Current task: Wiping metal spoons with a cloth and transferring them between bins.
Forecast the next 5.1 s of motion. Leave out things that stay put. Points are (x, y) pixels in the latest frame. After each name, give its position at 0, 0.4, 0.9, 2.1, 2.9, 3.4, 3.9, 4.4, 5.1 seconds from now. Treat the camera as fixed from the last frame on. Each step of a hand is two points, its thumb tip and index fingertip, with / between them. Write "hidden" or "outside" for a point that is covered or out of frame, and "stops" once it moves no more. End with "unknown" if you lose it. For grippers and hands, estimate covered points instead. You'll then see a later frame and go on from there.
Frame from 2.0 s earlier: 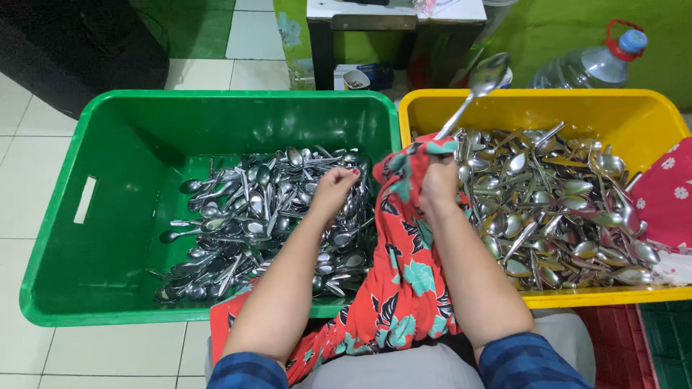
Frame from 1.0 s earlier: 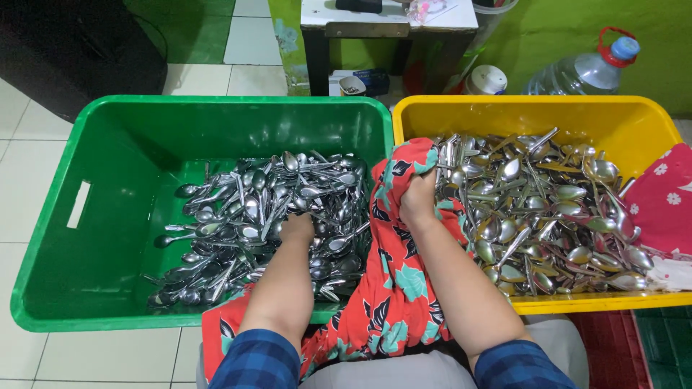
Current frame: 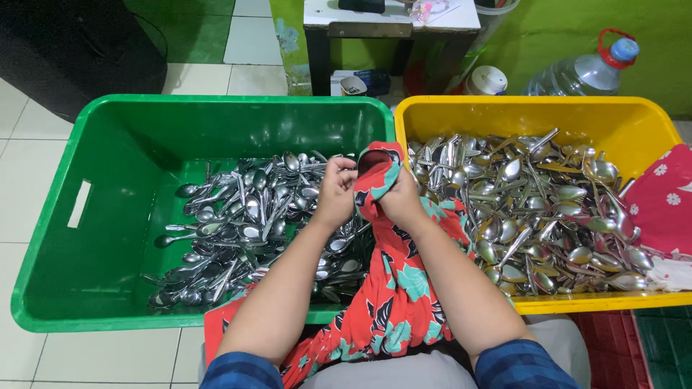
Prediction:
metal spoon: (361, 171) (386, 161) (376, 170) (382, 167) (386, 187) (386, 176) (382, 173) (389, 175) (377, 163)
left hand: (364, 178)/(354, 164) (366, 192)/(373, 189) (365, 201)/(373, 213) (370, 200)/(376, 212) (375, 203)/(375, 216) (375, 199)/(375, 212) (369, 197)/(372, 211) (375, 196)/(375, 210) (366, 194)/(366, 205)
right hand: (368, 185)/(370, 171) (395, 169)/(389, 174) (372, 178)/(380, 176) (377, 179)/(389, 164) (402, 155)/(413, 149) (422, 158)/(423, 159) (383, 173)/(393, 157) (427, 154)/(426, 162) (377, 178)/(380, 182)

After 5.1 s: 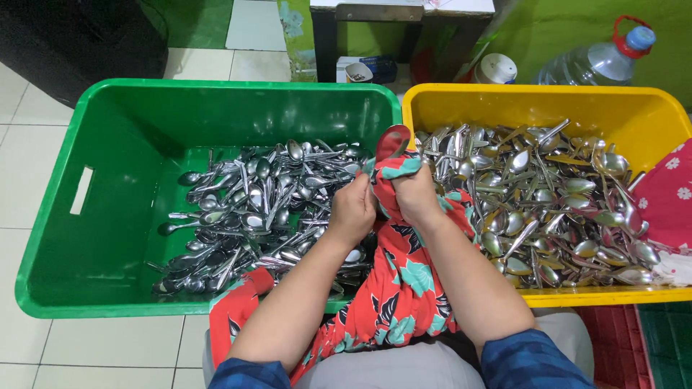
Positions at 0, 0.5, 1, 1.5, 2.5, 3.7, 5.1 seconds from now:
red floral cloth: (404, 272) (404, 268) (404, 271) (407, 261) (396, 247) (387, 251) (388, 250)
metal spoon: (383, 155) (415, 146) (411, 139) (482, 127) hidden hidden hidden
left hand: (371, 185)/(372, 197) (380, 184)/(381, 183) (375, 182)/(373, 182) (383, 180)/(365, 167) (339, 158)/(346, 152) (324, 161)/(323, 149) (336, 192)/(327, 183)
right hand: (383, 169)/(386, 174) (409, 146)/(416, 152) (383, 171)/(392, 172) (428, 153)/(426, 153) (440, 133)/(430, 143) (412, 173)/(417, 184) (391, 178)/(387, 140)

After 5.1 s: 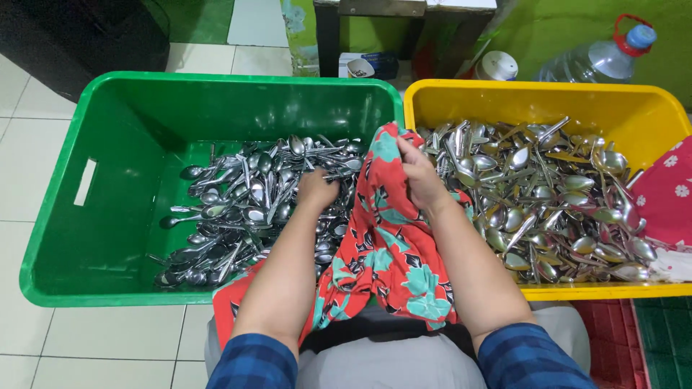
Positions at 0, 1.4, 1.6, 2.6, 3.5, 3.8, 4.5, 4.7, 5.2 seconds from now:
red floral cloth: (387, 243) (382, 235) (379, 233) (396, 233) (401, 234) (403, 235) (403, 236) (403, 236) (397, 237)
metal spoon: hidden (313, 141) (319, 144) hidden (383, 185) (387, 182) (388, 179) (394, 175) (393, 135)
left hand: (336, 185)/(326, 176) (313, 141)/(314, 127) (322, 145)/(319, 128) (385, 180)/(388, 179) (387, 187)/(387, 188) (390, 187)/(390, 189) (388, 186)/(388, 188) (392, 185)/(391, 191) (375, 180)/(378, 182)
right hand: (392, 171)/(388, 132) (394, 167)/(401, 117) (389, 157)/(398, 118) (402, 153)/(416, 112) (401, 149)/(411, 130) (420, 132)/(422, 132) (416, 129)/(429, 122) (435, 123)/(434, 127) (395, 147)/(394, 143)

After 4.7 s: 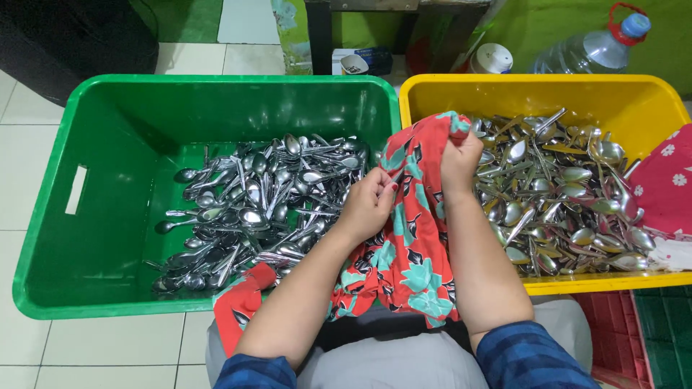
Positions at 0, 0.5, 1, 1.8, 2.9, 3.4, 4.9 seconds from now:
red floral cloth: (404, 238) (399, 239) (399, 234) (389, 241) (383, 237) stops
metal spoon: (395, 177) (392, 136) (423, 130) (424, 110) hidden hidden hidden
left hand: (393, 187)/(392, 193) (376, 182)/(379, 184) (382, 180)/(389, 174) (379, 173)/(371, 175) (359, 173)/(350, 161) (320, 212)/(298, 200) (289, 175)/(290, 175)
right hand: (434, 124)/(434, 128) (395, 149)/(394, 144) (427, 132)/(423, 132) (387, 163)/(386, 150) (426, 140)/(412, 143) (418, 139)/(408, 140) (414, 141)/(407, 137)

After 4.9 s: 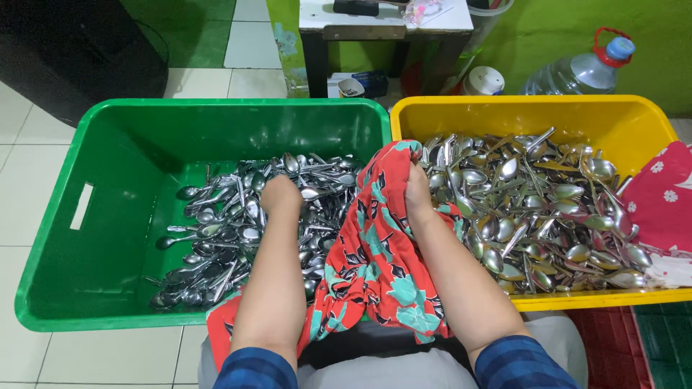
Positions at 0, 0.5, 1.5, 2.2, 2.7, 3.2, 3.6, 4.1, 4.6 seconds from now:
red floral cloth: (374, 249) (367, 251) (384, 254) (389, 252) (392, 251) (386, 255) stops
metal spoon: hidden (324, 154) hidden hidden (368, 196) (370, 164) (381, 164) (407, 159) (388, 147)
left hand: (285, 192)/(286, 192) (303, 168)/(300, 165) (357, 202)/(360, 209) (370, 207)/(370, 219) (365, 201)/(367, 211) (354, 195)/(357, 205) (360, 195)/(366, 200) (369, 202)/(370, 199) (363, 196)/(351, 188)
right hand: (404, 159)/(396, 155) (381, 174)/(385, 159) (369, 179)/(370, 165) (390, 161)/(399, 152) (402, 155)/(408, 155) (377, 171)/(370, 173) (376, 176)/(377, 185) (394, 172)/(398, 171) (377, 186)/(371, 176)

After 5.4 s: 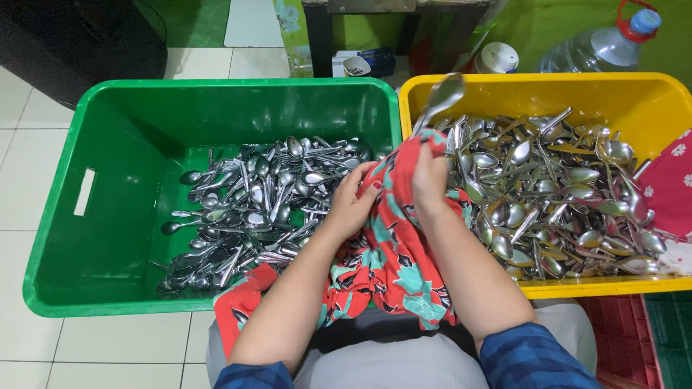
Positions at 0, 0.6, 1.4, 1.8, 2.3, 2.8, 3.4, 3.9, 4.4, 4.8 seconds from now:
left hand: (378, 186)/(377, 164) (328, 184)/(314, 179) (320, 226)/(317, 225) (331, 223)/(315, 215) (319, 222)/(318, 223) (323, 202)/(314, 204) (308, 185)/(306, 185) (312, 167)/(321, 182) (317, 175)/(316, 167) (318, 192)/(317, 185)

